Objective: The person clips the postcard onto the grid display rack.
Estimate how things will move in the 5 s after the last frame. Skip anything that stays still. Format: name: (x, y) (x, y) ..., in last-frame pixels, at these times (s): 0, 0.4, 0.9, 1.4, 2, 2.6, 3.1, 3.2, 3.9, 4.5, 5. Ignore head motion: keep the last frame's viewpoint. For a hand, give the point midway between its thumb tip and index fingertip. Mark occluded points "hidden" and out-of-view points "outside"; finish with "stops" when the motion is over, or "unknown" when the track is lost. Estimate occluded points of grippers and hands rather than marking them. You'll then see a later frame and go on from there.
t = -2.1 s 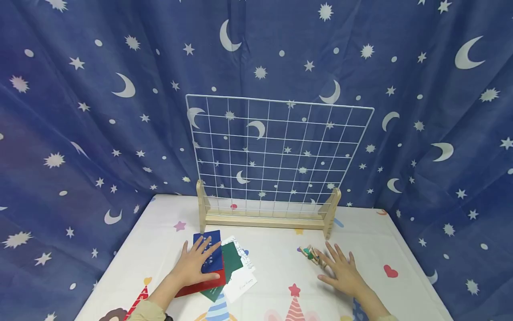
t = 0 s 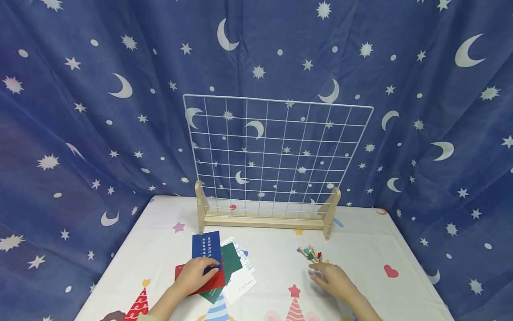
blue postcard: (207, 251) (207, 251) (208, 252) (207, 253) (206, 258) (207, 261) (208, 261) (208, 261) (206, 253) (205, 246) (209, 253)
left hand: (218, 267) (214, 266) (209, 258) (207, 254) (206, 257) (199, 251) (199, 253) (199, 251) (194, 238) (191, 240) (196, 246)

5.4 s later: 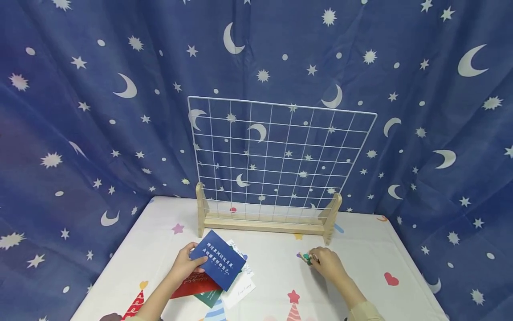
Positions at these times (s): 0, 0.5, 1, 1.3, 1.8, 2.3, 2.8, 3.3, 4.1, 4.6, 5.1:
blue postcard: (218, 259) (221, 259) (219, 258) (219, 256) (228, 241) (235, 234) (235, 227) (235, 222) (231, 209) (229, 199) (225, 196)
wooden clip with purple top: (300, 255) (300, 255) (300, 255) (299, 256) (294, 254) (292, 248) (292, 245) (292, 241) (286, 244) (280, 247) (278, 248)
left hand: (204, 254) (208, 259) (206, 258) (206, 256) (217, 243) (222, 236) (222, 228) (222, 223) (217, 208) (214, 202) (210, 199)
right hand: (309, 257) (304, 253) (301, 256) (301, 258) (296, 256) (292, 250) (286, 248) (287, 243) (282, 244) (277, 245) (276, 247)

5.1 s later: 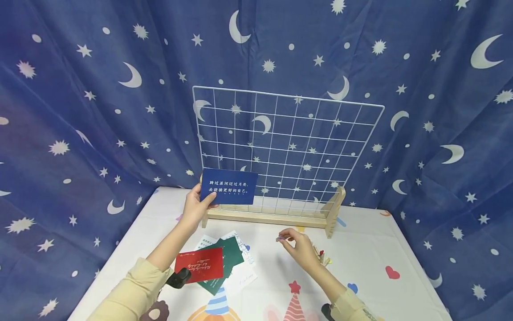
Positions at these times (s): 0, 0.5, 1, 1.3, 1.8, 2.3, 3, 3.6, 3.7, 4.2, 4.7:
blue postcard: (229, 187) (224, 169) (221, 158) (215, 147) (211, 136) (221, 133) (219, 130) (218, 127) stops
wooden clip with purple top: (281, 239) (280, 233) (280, 221) (281, 205) (275, 178) (266, 137) (253, 108) (249, 108) stops
left hand: (214, 189) (209, 172) (204, 158) (197, 148) (188, 137) (197, 135) (204, 133) (203, 129) (202, 129) (199, 129) (203, 127)
right hand: (278, 238) (279, 233) (280, 220) (281, 206) (276, 173) (265, 135) (253, 104) (248, 103) stops

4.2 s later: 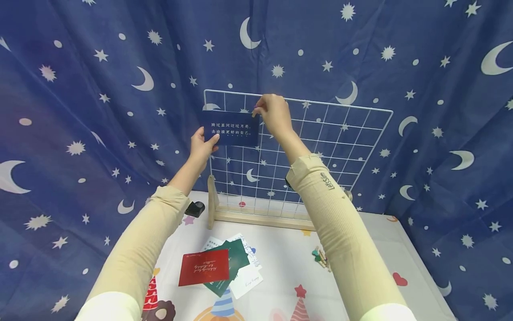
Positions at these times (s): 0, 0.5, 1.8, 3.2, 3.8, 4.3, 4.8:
left hand: (209, 131) (213, 130) (210, 130) (206, 142) (214, 154) (215, 164) (217, 179)
right hand: (255, 107) (255, 108) (258, 106) (271, 145) (274, 160) (282, 171) (289, 185)

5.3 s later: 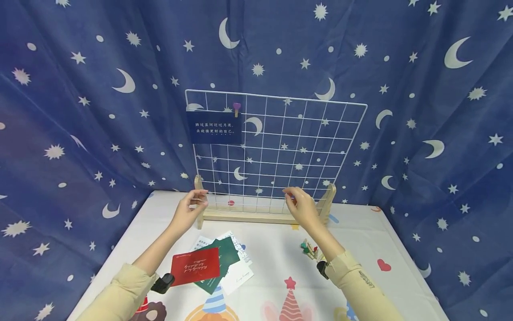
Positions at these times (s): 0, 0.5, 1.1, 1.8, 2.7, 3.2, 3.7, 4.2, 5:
left hand: (206, 197) (198, 213) (188, 232) (185, 253) (183, 268) (183, 269) (182, 268) (183, 267) (181, 256)
right hand: (284, 194) (294, 206) (307, 220) (320, 232) (322, 246) (323, 252) (323, 253) (322, 257) (318, 255)

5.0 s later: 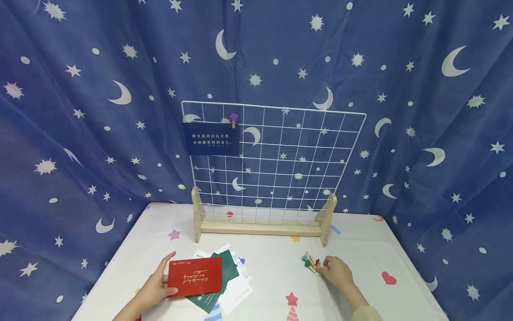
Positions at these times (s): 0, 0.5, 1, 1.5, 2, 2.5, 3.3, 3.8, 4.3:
red postcard: (195, 276) (204, 266) (216, 248) (227, 238) (232, 234) (233, 232) (236, 221) (240, 219) (238, 245)
wooden clip with red top: (317, 263) (317, 263) (318, 263) (318, 263) (320, 257) (322, 251) (324, 252) (315, 253) (309, 254)
left hand: (177, 272) (185, 267) (200, 252) (211, 244) (215, 241) (217, 239) (221, 230) (222, 223) (222, 221)
right hand: (320, 268) (320, 269) (321, 270) (323, 271) (324, 265) (323, 252) (319, 250) (310, 253) (304, 255)

